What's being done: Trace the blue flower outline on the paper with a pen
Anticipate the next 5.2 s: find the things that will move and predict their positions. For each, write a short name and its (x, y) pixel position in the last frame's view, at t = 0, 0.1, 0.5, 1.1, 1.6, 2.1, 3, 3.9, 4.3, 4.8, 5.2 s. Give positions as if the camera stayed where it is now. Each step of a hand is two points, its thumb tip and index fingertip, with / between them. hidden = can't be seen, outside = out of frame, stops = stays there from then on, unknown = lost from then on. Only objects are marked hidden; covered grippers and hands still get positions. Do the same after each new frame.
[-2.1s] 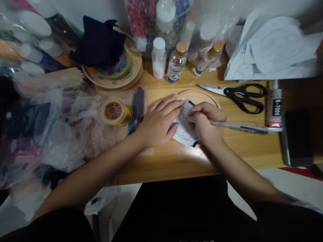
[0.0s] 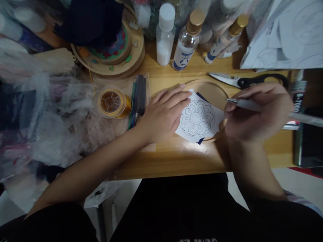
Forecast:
clear pen with a grey grip: (280, 112) (281, 115) (280, 122) (272, 129) (257, 125) (244, 127) (240, 125) (237, 124) (239, 123) (238, 123) (236, 123)
right hand: (255, 96)/(248, 99) (251, 99)/(246, 100) (249, 103)/(240, 104) (238, 99)/(223, 104) (208, 109)/(201, 110) (202, 112)/(194, 115) (198, 110)/(190, 113) stops

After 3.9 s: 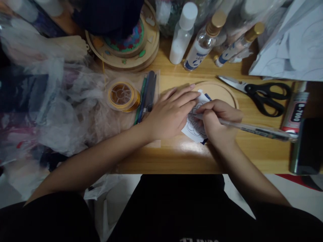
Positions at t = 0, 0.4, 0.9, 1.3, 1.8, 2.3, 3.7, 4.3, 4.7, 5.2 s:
clear pen with a grey grip: (244, 126) (246, 126) (245, 126) (243, 126) (246, 126) (249, 126) (250, 126) (253, 126) (257, 124) (257, 125)
right hand: (204, 111)/(194, 113) (205, 111)/(197, 113) (205, 110)/(197, 114) (203, 111)/(195, 113) (206, 110)/(197, 112) (209, 110)/(199, 113) (209, 111)/(200, 114) (210, 112)/(202, 115) (212, 110)/(204, 117) (213, 113)/(202, 116)

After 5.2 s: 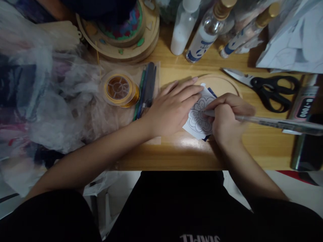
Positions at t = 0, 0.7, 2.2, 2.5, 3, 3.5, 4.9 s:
clear pen with a grey grip: (263, 121) (267, 117) (260, 116) (262, 116) (265, 116) (267, 115) (262, 117)
right hand: (216, 108)/(205, 112) (219, 107)/(209, 110) (212, 104)/(205, 106) (212, 104)/(207, 109) (213, 103)/(208, 109) (213, 105)/(209, 111) (213, 102)/(205, 105)

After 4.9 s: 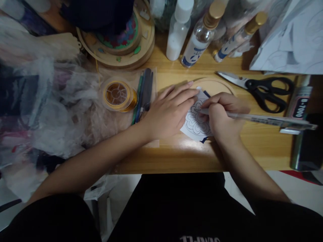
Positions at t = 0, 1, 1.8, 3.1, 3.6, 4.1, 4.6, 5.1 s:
clear pen with a grey grip: (256, 119) (256, 118) (254, 117) (261, 117) (263, 116) (261, 116) (265, 115) (260, 117)
right hand: (209, 104)/(201, 108) (209, 107)/(201, 109) (210, 106)/(203, 110) (212, 105)/(206, 112) (213, 105)/(207, 113) (213, 106)/(207, 113) (218, 105)/(208, 108) (213, 103)/(207, 109)

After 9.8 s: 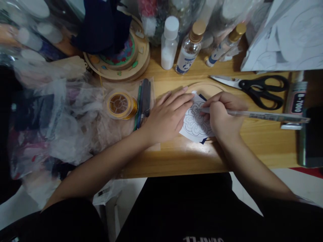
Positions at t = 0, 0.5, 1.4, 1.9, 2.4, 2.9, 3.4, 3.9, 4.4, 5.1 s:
clear pen with a grey grip: (254, 115) (255, 115) (256, 114) (258, 112) (257, 111) (262, 111) (257, 112) (263, 112) (249, 113) (268, 110)
right hand: (210, 104)/(204, 109) (211, 104)/(205, 109) (211, 104)/(204, 110) (212, 106)/(204, 111) (212, 106)/(205, 113) (216, 107)/(206, 110) (211, 106)/(205, 112) (216, 104)/(210, 105) (209, 106)/(204, 112) (225, 100)/(218, 101)

